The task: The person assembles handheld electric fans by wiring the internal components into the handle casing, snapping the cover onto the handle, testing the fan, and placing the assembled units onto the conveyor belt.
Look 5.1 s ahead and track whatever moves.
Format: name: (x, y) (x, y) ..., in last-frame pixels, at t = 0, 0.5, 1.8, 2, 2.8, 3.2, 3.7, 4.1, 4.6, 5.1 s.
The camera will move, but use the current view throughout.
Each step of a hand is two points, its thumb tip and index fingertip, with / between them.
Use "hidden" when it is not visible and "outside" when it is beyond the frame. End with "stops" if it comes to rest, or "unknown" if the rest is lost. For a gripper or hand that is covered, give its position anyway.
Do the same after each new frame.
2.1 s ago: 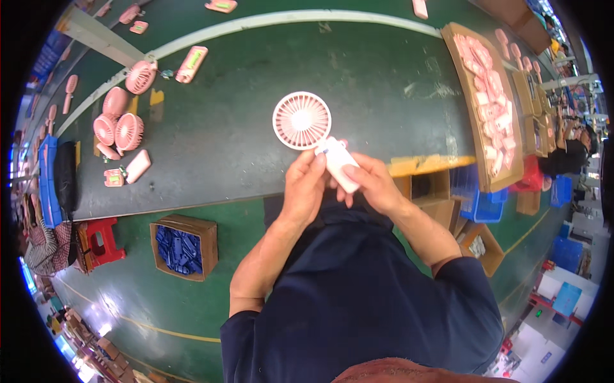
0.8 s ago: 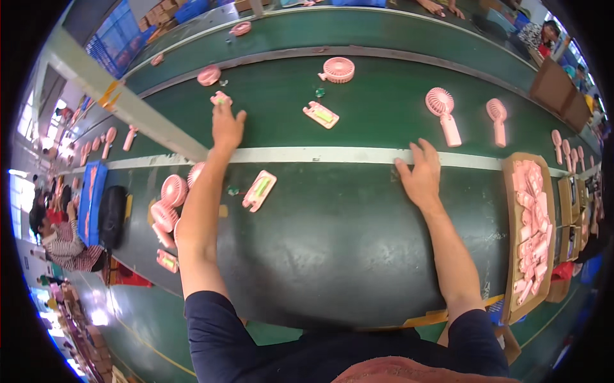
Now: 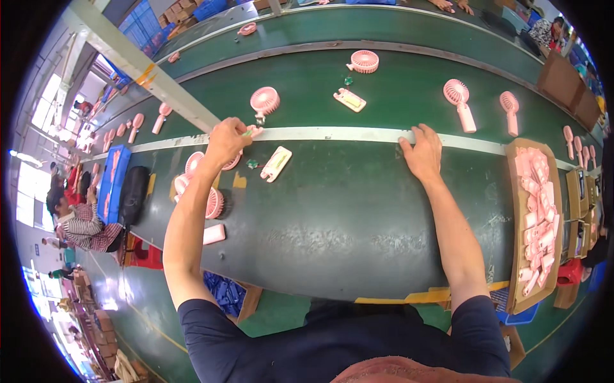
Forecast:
pink fan with wired open handle: (263, 107) (258, 160) stops
pink fan with wired handle: (361, 71) (361, 71) (369, 149) (361, 174) (364, 210) (388, 243) (394, 261) (388, 262) (360, 247) (357, 248)
left hand: (251, 136)/(242, 132) (224, 188)/(220, 180) (362, 229)/(369, 203) (353, 251)/(359, 228) (366, 274)/(364, 265) (372, 260)/(374, 261) (381, 289)/(385, 272) (373, 278)/(387, 279) (363, 270)/(377, 266) (360, 269)/(371, 260)
right hand: (405, 140)/(417, 127) (399, 138)/(410, 127) (404, 131)/(413, 121) (376, 169)/(387, 146) (390, 221)/(389, 201) (412, 261)/(417, 230) (400, 275)/(416, 235) (392, 275)/(404, 233) (399, 273)/(407, 257) (388, 289)/(389, 282)

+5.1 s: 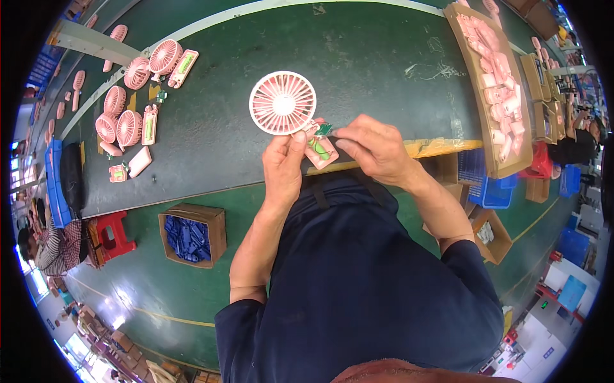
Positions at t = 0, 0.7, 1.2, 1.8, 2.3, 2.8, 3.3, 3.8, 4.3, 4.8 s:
pink fan with wired handle: (291, 114) (309, 118) (315, 118) (313, 120) (315, 127) (315, 128) (298, 122) (292, 120) (292, 122) (293, 117)
left hand: (299, 132)/(311, 121) (312, 136)/(321, 128) (316, 139)/(325, 131) (314, 142)/(328, 136) (311, 140)/(331, 141) (312, 140)/(331, 141) (306, 136)/(320, 132) (306, 134)/(317, 126) stops
right hand: (341, 147)/(338, 135) (338, 155)/(329, 140) (345, 151)/(337, 144) (339, 155)/(337, 148) (336, 148)/(338, 143) (337, 151)/(337, 145) (330, 157)/(331, 146) (320, 153)/(321, 147) (321, 151)/(325, 148) (316, 141)/(325, 127)

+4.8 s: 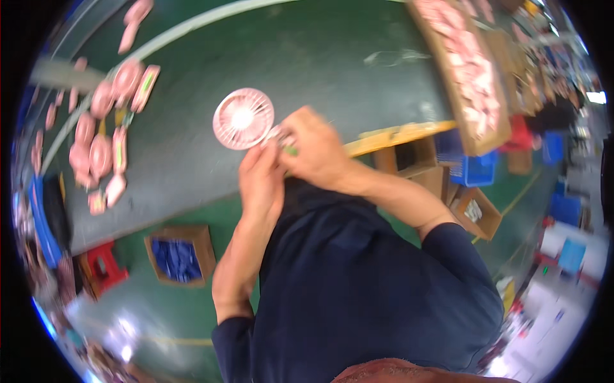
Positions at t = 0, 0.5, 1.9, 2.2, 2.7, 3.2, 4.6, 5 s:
pink fan with wired handle: (253, 125) (258, 132) (254, 132) (256, 128) (254, 126) (255, 127) (263, 121) (280, 55)
pink handle cover: hidden hidden (321, 110) (300, 134) (287, 141) (287, 143) (299, 150) (311, 72)
left hand: (270, 142)/(277, 132) (255, 143)/(264, 134) (273, 138)/(285, 130) (266, 135)/(287, 123) (258, 135)/(289, 122) (264, 134)/(291, 123) (276, 138)/(293, 121) (272, 128)/(268, 110)
right hand: (280, 146)/(287, 131) (406, 55)/(411, 53) (329, 122)/(331, 100) (317, 143)/(320, 117) (308, 150)/(304, 127) (307, 153)/(303, 130) (319, 127)/(296, 143) (329, 68)/(327, 79)

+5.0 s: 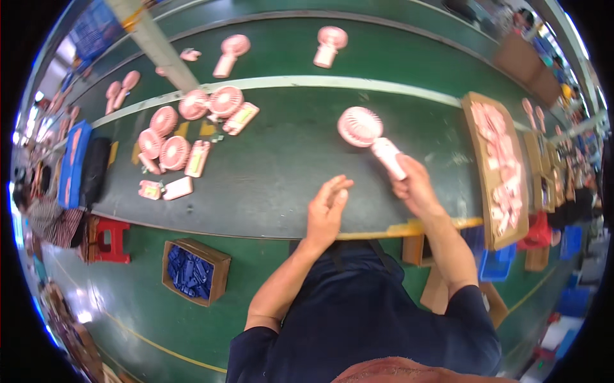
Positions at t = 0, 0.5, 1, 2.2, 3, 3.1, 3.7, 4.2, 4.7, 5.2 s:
pink fan with wired handle: (368, 137) (397, 58) (423, 60) stops
pink handle cover: (389, 158) (404, 71) (427, 74) stops
pink fan with wired open handle: (188, 55) (188, 55) (188, 55) (204, 55) (306, 126) (323, 154) (375, 168) (377, 183) (390, 179) (398, 175)
left hand: (345, 193)/(344, 178) (365, 145)/(366, 133) (326, 179)/(329, 174) (219, 61)/(216, 54) (313, 137)/(317, 129) (323, 159)/(326, 152) (354, 202)/(343, 174) (362, 211)/(360, 184) (371, 222)/(376, 208) (347, 198)/(350, 189)
right hand: (399, 157)/(395, 165) (403, 88)/(408, 81) (389, 101)/(396, 87) (384, 107)/(393, 91) (366, 128)/(360, 119) (362, 148)/(341, 144) (392, 165)/(378, 148) (370, 188)/(369, 164) (419, 159)/(386, 155) (411, 174)/(396, 164)

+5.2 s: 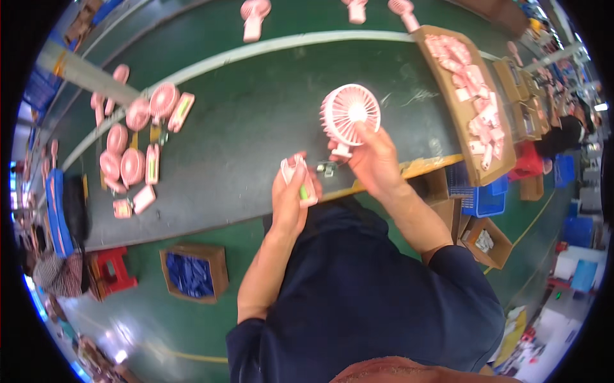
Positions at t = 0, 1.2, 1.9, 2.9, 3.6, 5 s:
pink fan with wired open handle: (343, 128) (319, 161) (312, 165) (300, 160) (300, 163) (309, 166)
left hand: (301, 165)/(304, 154) (324, 190)/(331, 180) (310, 182)/(326, 183) (301, 176)/(317, 171) (306, 176)/(319, 170) (310, 180)/(325, 179)
right hand: (358, 123)/(341, 116) (319, 160)/(320, 145) (316, 174)/(313, 152) (334, 177)/(331, 164) (331, 192)/(326, 187) (329, 187)/(325, 182)

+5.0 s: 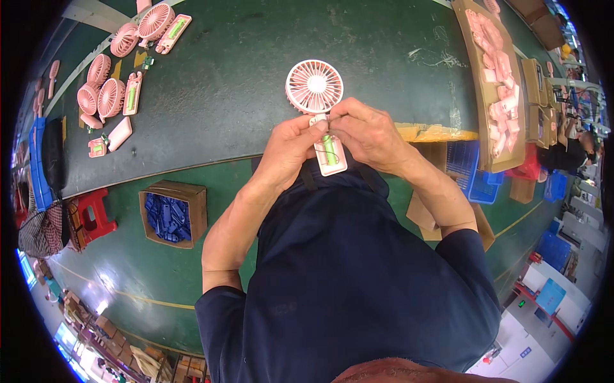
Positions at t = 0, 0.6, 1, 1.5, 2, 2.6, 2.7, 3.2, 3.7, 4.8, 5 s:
pink fan with wired open handle: (319, 103) (315, 99) (316, 99) (298, 87) (297, 85) (293, 83) (294, 83) (295, 85) (294, 84) (295, 90) (299, 87)
left hand: (318, 119)/(334, 122) (319, 114)/(334, 117) (320, 114)/(335, 117) (305, 102)/(316, 97) (309, 103)/(322, 99) (305, 103)/(318, 97) (305, 102)/(319, 96) (308, 103)/(319, 96) (307, 103)/(319, 96) (302, 102)/(314, 98) (308, 99)/(320, 97)
right hand: (339, 131)/(336, 125) (332, 119)/(327, 112) (330, 119)/(324, 110) (317, 137)/(328, 117) (323, 120)/(323, 114) (320, 124)/(322, 112) (321, 126)/(324, 116) (321, 117)/(327, 112) (323, 113)/(327, 107) (483, 65)/(490, 74) (483, 66)/(496, 77)

